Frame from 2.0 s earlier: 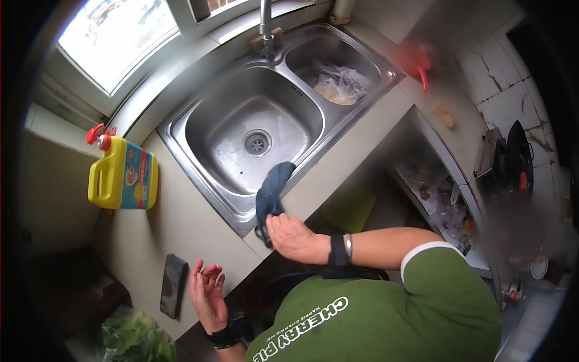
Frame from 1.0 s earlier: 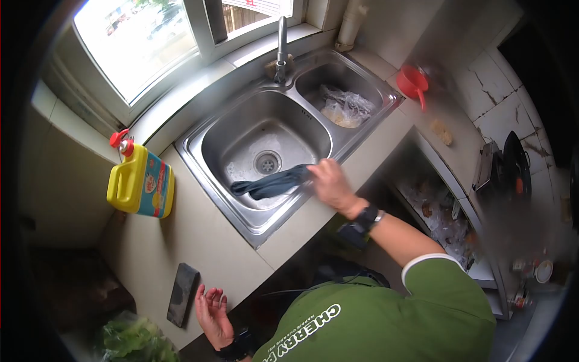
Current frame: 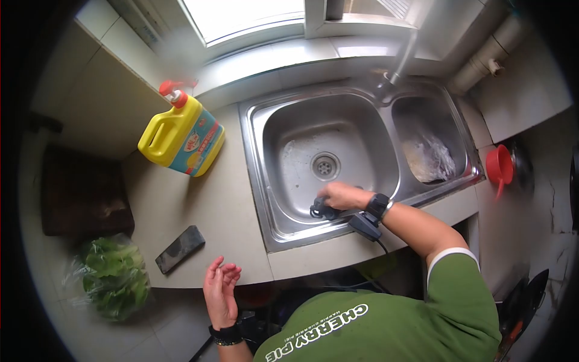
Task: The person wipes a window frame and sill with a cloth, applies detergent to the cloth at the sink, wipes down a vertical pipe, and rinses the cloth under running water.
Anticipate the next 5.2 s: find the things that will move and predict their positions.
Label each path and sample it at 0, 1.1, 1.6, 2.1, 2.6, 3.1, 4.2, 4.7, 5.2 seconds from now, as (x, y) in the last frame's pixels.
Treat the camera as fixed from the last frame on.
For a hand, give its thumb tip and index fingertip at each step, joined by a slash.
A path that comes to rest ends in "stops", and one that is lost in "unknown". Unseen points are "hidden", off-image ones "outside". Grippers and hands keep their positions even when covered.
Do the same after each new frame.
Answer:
dark blue cloth: (324, 208) (315, 204) (315, 204) (315, 204) (315, 204) hidden (309, 209) (337, 184) (330, 155)
left hand: (217, 269)/(220, 258) (211, 288)/(214, 281) (212, 288)/(214, 283) (203, 295)/(206, 287) (249, 321)/(248, 312) (239, 350)/(235, 342) (228, 326)/(224, 315) (237, 277)/(236, 261) (322, 153)/(328, 147)
right hand: (329, 203)/(320, 200) (332, 134)/(330, 133) (295, 184)/(294, 184) (295, 182)/(295, 182) (239, 249)/(232, 250) (236, 317)/(231, 319) (320, 213)/(307, 209) (338, 177)/(332, 175) (381, 107)/(379, 100)

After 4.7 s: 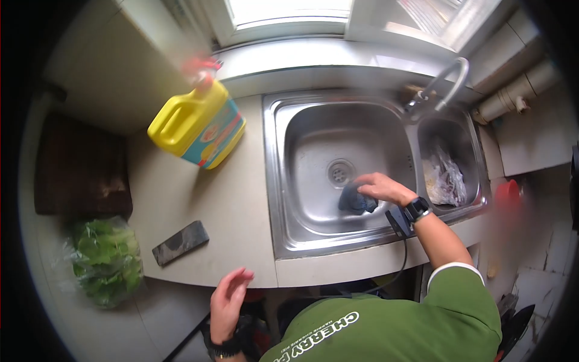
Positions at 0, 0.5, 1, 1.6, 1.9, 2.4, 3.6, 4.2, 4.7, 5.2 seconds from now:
dark blue cloth: (356, 198) (360, 171) (373, 178) (382, 158) (376, 166) (378, 165) (340, 126) (337, 135) (369, 175) (360, 191)
left hand: (246, 286)/(246, 269) (353, 168)/(358, 161) (360, 166)/(375, 164) (365, 151)/(380, 153) (375, 170)/(382, 165) (369, 169)/(367, 168) (345, 199)/(349, 194) (310, 210)/(319, 203) (334, 193)/(332, 183) (355, 186)/(359, 175)
right hand: (359, 191)/(353, 188) (415, 129)/(413, 120) (407, 108)/(405, 86) (386, 166)/(384, 153) (377, 160)/(377, 152) (386, 154)/(381, 150) (351, 115)/(347, 98) (348, 129)/(346, 114) (382, 171)/(378, 155) (414, 158)/(415, 142)

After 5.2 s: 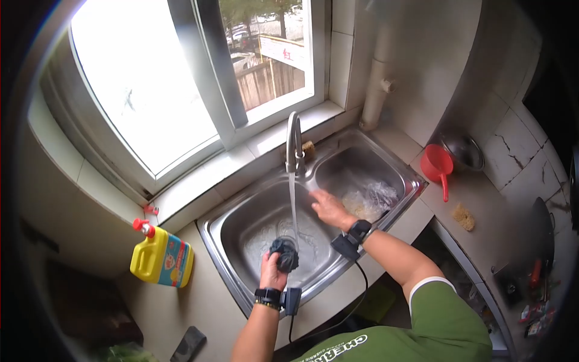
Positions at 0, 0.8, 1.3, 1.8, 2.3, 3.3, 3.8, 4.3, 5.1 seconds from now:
dark blue cloth: (285, 254) (278, 267) (264, 268) (281, 286) (285, 259) (395, 71) (392, 84) (390, 84) (383, 77)
left hand: (280, 253)/(279, 244) (272, 265)/(267, 253) (250, 261)/(272, 254) (273, 260)/(288, 258) (274, 255)/(277, 250) (272, 280)/(264, 276) (278, 267)/(271, 264) (271, 267)/(265, 264) (267, 261)/(262, 259)
right hand: (310, 207)/(306, 196) (300, 200)/(299, 184) (259, 278)/(259, 256) (261, 263)/(265, 260) (279, 242)/(277, 232) (390, 74)/(400, 70) (397, 80)/(399, 82) (391, 75)/(393, 78) (387, 80)/(394, 78)

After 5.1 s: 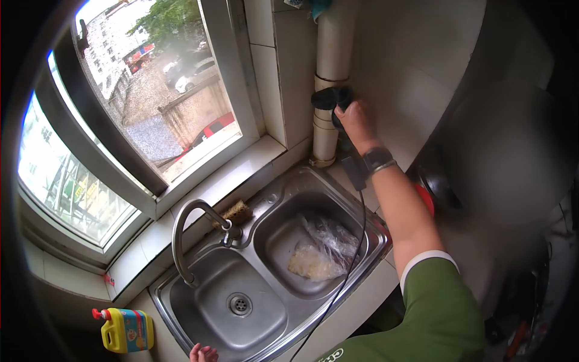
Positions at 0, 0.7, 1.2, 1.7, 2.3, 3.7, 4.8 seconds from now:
dark blue cloth: (331, 100) (341, 100) (325, 154) (343, 94) (367, 107) (351, 123) (357, 117)
left hand: (199, 352)/(198, 345) outside/(195, 359) (196, 352)/(194, 345) (201, 353)/(198, 345) outside/(192, 359) (198, 351)/(198, 343) outside
right hand: (337, 106)/(348, 101) (343, 106)/(346, 105) (331, 154)/(331, 151) (342, 100)/(346, 100) (356, 105)/(360, 109) (347, 122)/(351, 125) (361, 111)/(362, 113)

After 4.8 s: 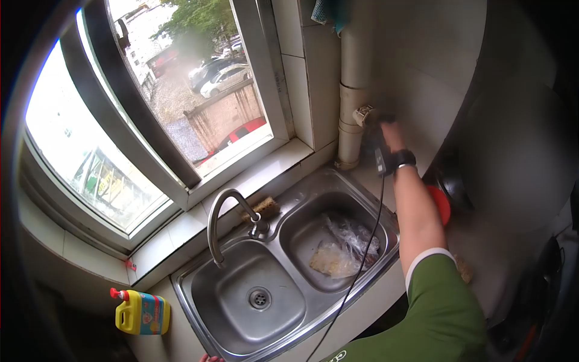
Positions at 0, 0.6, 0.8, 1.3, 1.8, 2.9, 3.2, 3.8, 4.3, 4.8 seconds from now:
dark blue cloth: (378, 122) (357, 147) (363, 110) (373, 117) (373, 105) (371, 108) (369, 116) (366, 115) (375, 129) (291, 255)
left hand: (207, 359)/(207, 354) (203, 343)/(204, 337) (205, 338)/(205, 332) (207, 342)/(209, 337) (214, 323)/(213, 317) (213, 331)/(213, 324) (211, 336)/(211, 329) (213, 347)/(211, 340) (207, 352)/(206, 345) (166, 337)/(163, 326)
right hand: (382, 117)/(383, 118) (358, 151)/(357, 149) (366, 123)/(367, 111) (375, 103)/(376, 110) (375, 114)/(376, 109) (373, 110)/(373, 110) (370, 106)/(370, 103) (367, 106)/(371, 101) (383, 120)/(390, 122) (282, 239)/(276, 243)

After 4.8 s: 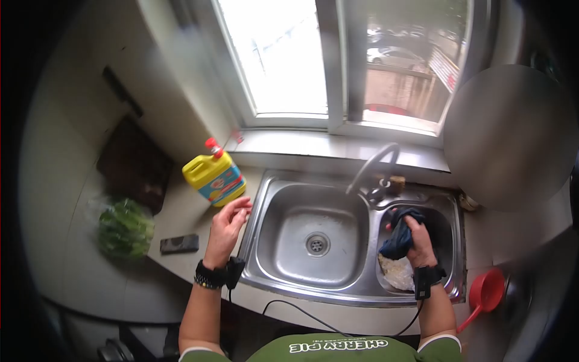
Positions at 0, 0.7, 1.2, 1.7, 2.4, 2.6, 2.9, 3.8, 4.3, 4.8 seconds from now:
dark blue cloth: (399, 232) (232, 169) (232, 164) (293, 225) (509, 174) (506, 180) (512, 172) (531, 172) (504, 156) (501, 177)
left hand: (243, 211)/(248, 201) (208, 160)/(214, 137) (205, 163)/(212, 139) (204, 165)/(212, 139) (208, 169)/(213, 138) (207, 165)/(210, 137) (208, 161)/(209, 135) (205, 160)/(207, 133) (208, 162)/(210, 136) (208, 165)/(210, 137)
right hand: (404, 215)/(397, 214) (235, 153)/(231, 155) (235, 147)/(232, 151) (299, 203)/(293, 206) (503, 180)/(512, 172) (501, 186)/(501, 181) (506, 181)/(507, 175) (522, 170)/(530, 167) (504, 159)/(505, 156) (482, 181)/(483, 178)

